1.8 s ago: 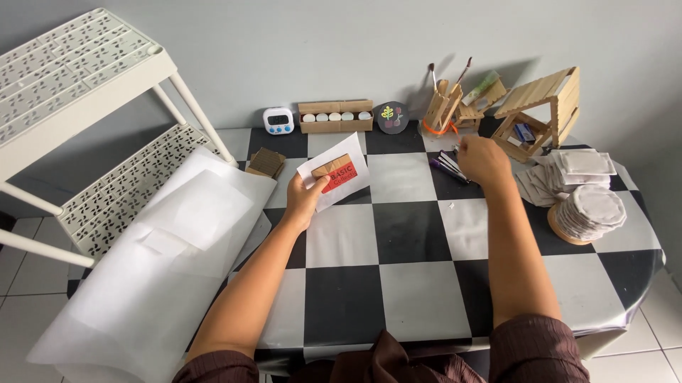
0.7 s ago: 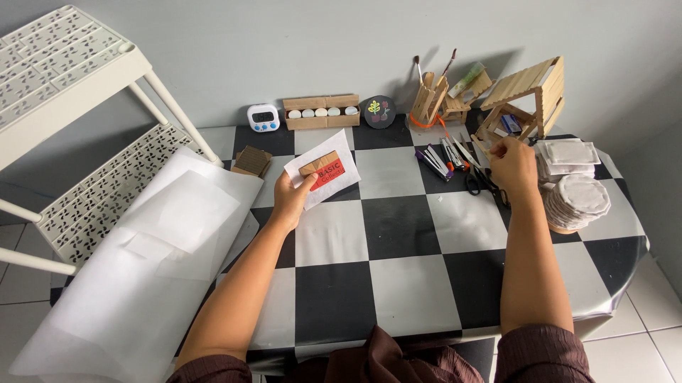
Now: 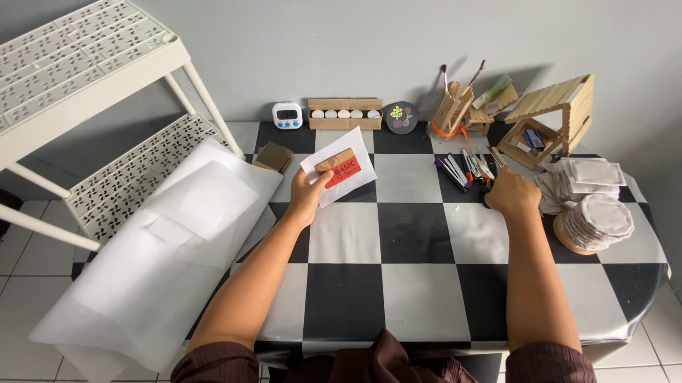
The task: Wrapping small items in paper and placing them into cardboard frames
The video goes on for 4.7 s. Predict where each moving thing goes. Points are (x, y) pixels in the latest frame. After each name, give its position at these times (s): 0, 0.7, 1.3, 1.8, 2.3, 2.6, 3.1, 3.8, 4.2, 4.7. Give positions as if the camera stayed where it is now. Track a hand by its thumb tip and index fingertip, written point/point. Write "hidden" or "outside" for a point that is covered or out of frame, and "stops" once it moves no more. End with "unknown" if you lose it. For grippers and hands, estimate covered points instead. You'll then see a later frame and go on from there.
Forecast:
white wrapping paper piece: (340, 167) (330, 158) (320, 150) (333, 157) (333, 157) (333, 157) (332, 158) (328, 154) (332, 153) (335, 154)
red and brown cardboard piece: (338, 168) (327, 159) (317, 151) (332, 160) (332, 160) (331, 160) (329, 161) (325, 156) (330, 155) (333, 157)
black-handled scissors: (486, 173) (431, 172) (375, 198) (376, 193) (377, 194) (378, 193) (377, 194) (372, 198) (362, 210) (358, 212)
left hand: (339, 172)/(330, 161) (328, 164)/(317, 155) (318, 156)/(306, 147) (333, 164)/(320, 154) (333, 164)/(322, 156) (332, 164)/(320, 155) (330, 164)/(318, 155) (323, 161)/(314, 154) (328, 161)/(319, 154) (332, 164)/(322, 155)
right hand: (493, 193)/(500, 185) (438, 189)/(432, 170) (386, 211)/(378, 202) (383, 208)/(377, 197) (384, 209)/(379, 197) (385, 208)/(380, 196) (384, 209)/(380, 197) (383, 211)/(378, 202) (376, 224)/(371, 209) (372, 228)/(367, 211)

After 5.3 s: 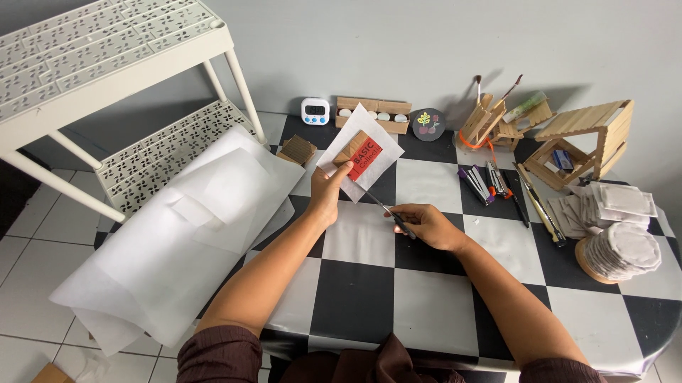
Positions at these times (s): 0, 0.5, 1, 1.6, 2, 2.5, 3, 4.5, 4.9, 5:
white wrapping paper piece: (360, 152) (360, 152) (376, 161) (382, 185) (391, 186) (383, 196) (342, 150) (354, 155) stops
red and brown cardboard piece: (358, 155) (358, 154) (375, 164) (387, 188) (392, 190) (383, 198) (343, 148) (354, 155) stops
black-handled scissors: (385, 209) (385, 209) (416, 181) (415, 187) (426, 184) (417, 189) (394, 195) stops
left hand: (357, 161)/(348, 151) (357, 161)/(348, 152) (378, 175)/(365, 166) (389, 187)/(378, 178) (384, 199)/(381, 182) (375, 202)/(363, 203) (348, 153)/(339, 153) (358, 159)/(350, 157) stops
right hand: (392, 229)/(387, 212) (394, 228)/(388, 211) (398, 202)/(406, 183) (392, 202)/(407, 185) (406, 196)/(421, 181) (398, 199)/(410, 182) (392, 206)/(386, 201) stops

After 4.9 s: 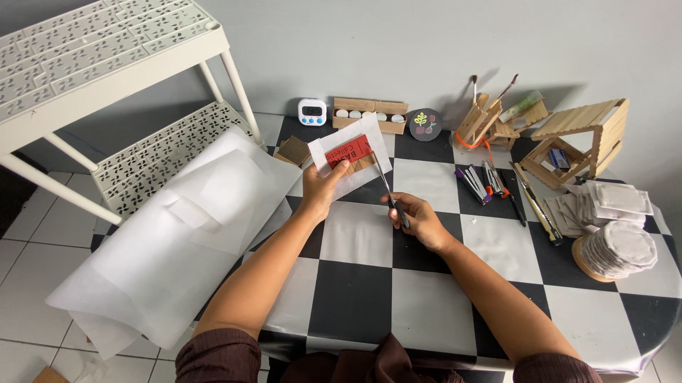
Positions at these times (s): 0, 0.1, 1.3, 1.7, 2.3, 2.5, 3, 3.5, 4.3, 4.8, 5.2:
white wrapping paper piece: (351, 155) (351, 155) (341, 148) (350, 152) (349, 152) (348, 152) (348, 153) (337, 149) (365, 170) stops
red and brown cardboard piece: (351, 155) (351, 155) (343, 150) (351, 154) (349, 154) (349, 154) (349, 154) (339, 150) (364, 171) stops
black-handled scissors: (390, 194) (390, 194) (377, 210) (377, 211) (376, 211) (376, 211) (376, 211) (393, 203) (511, 188) (521, 194) (521, 194)
left hand: (354, 160)/(346, 158) (354, 159)/(346, 157) (349, 155)/(333, 147) (356, 160)/(338, 151) (355, 159)/(338, 152) (354, 159)/(338, 151) (354, 159)/(337, 152) (346, 153)/(328, 147) (371, 172)/(360, 167) stops
right hand: (389, 210)/(384, 201) (388, 210)/(384, 200) (378, 227)/(373, 212) (376, 229)/(372, 213) (378, 230)/(373, 215) (378, 230)/(373, 215) (378, 230)/(373, 214) (409, 222)/(398, 199) (525, 211)/(526, 209) (425, 191)/(420, 186) (386, 170)/(385, 167)

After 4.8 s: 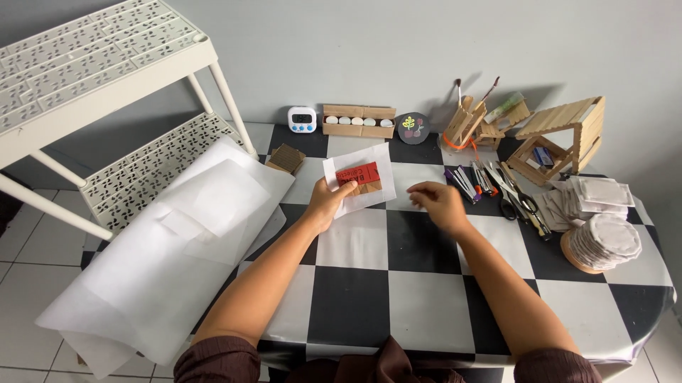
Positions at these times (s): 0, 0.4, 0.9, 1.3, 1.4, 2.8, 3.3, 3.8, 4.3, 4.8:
left hand: (364, 181)/(355, 177) (359, 181)/(350, 177) (358, 183)/(350, 180) (358, 184)/(351, 181) (358, 185)/(350, 182) (351, 189)/(333, 163) (336, 189)/(339, 185) (338, 194)/(340, 188) (338, 198)/(340, 186) (339, 200)/(340, 186)
right hand: (416, 194)/(412, 190) (377, 175)/(376, 172) (377, 181)/(378, 175) (375, 183)/(378, 176) (375, 184)/(377, 177) (371, 189)/(368, 183) (373, 187)/(368, 186) (371, 193)/(368, 187) (372, 200)/(370, 189) (372, 202)/(368, 189)

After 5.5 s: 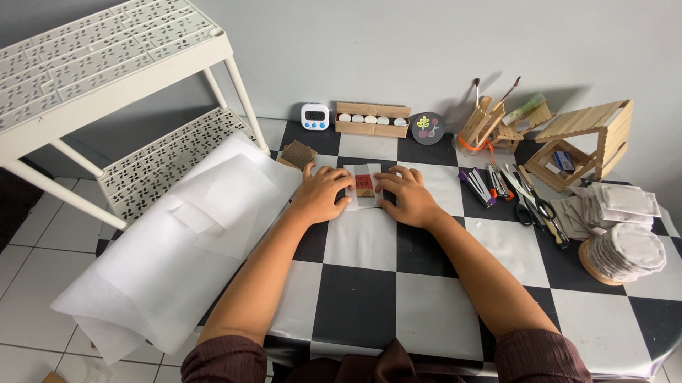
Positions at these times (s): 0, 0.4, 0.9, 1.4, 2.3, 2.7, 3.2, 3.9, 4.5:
left hand: (348, 198)/(351, 188) (348, 197)/(349, 193) (348, 196)/(350, 189) (349, 195)/(352, 194) (347, 203)/(350, 203) (351, 209)/(349, 204) (351, 197)/(353, 200) (351, 195)/(355, 196) (350, 192)/(356, 193)

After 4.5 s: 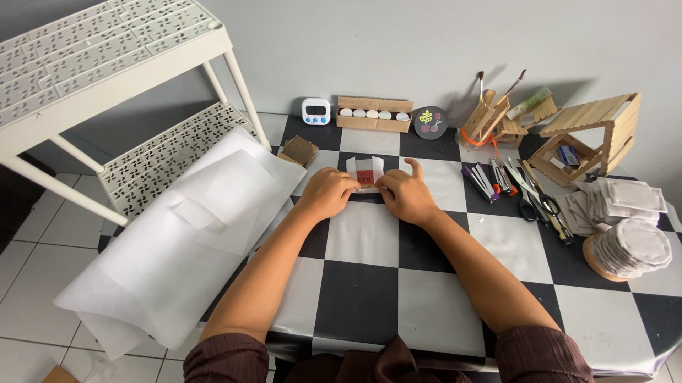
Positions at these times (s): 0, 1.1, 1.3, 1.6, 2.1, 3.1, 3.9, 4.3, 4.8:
red and brown cardboard piece: (365, 180) (365, 179) (365, 179) (365, 178) (365, 177) (366, 174) (371, 170) (373, 168) (367, 175)
left hand: (352, 187)/(358, 189) (354, 189)/(358, 189) (352, 186)/(358, 187) (352, 185)/(360, 185) (351, 184)/(360, 183) (353, 188)/(349, 163) (362, 183)/(358, 169) (359, 177)/(355, 166) (354, 168)/(360, 165)
right hand: (383, 191)/(380, 187) (381, 192)/(379, 190) (380, 190)/(378, 188) (380, 188)/(377, 184) (382, 187)/(378, 179) (381, 188)/(386, 168) (390, 178)/(396, 164) (390, 178)/(395, 164) (392, 174)/(391, 169)

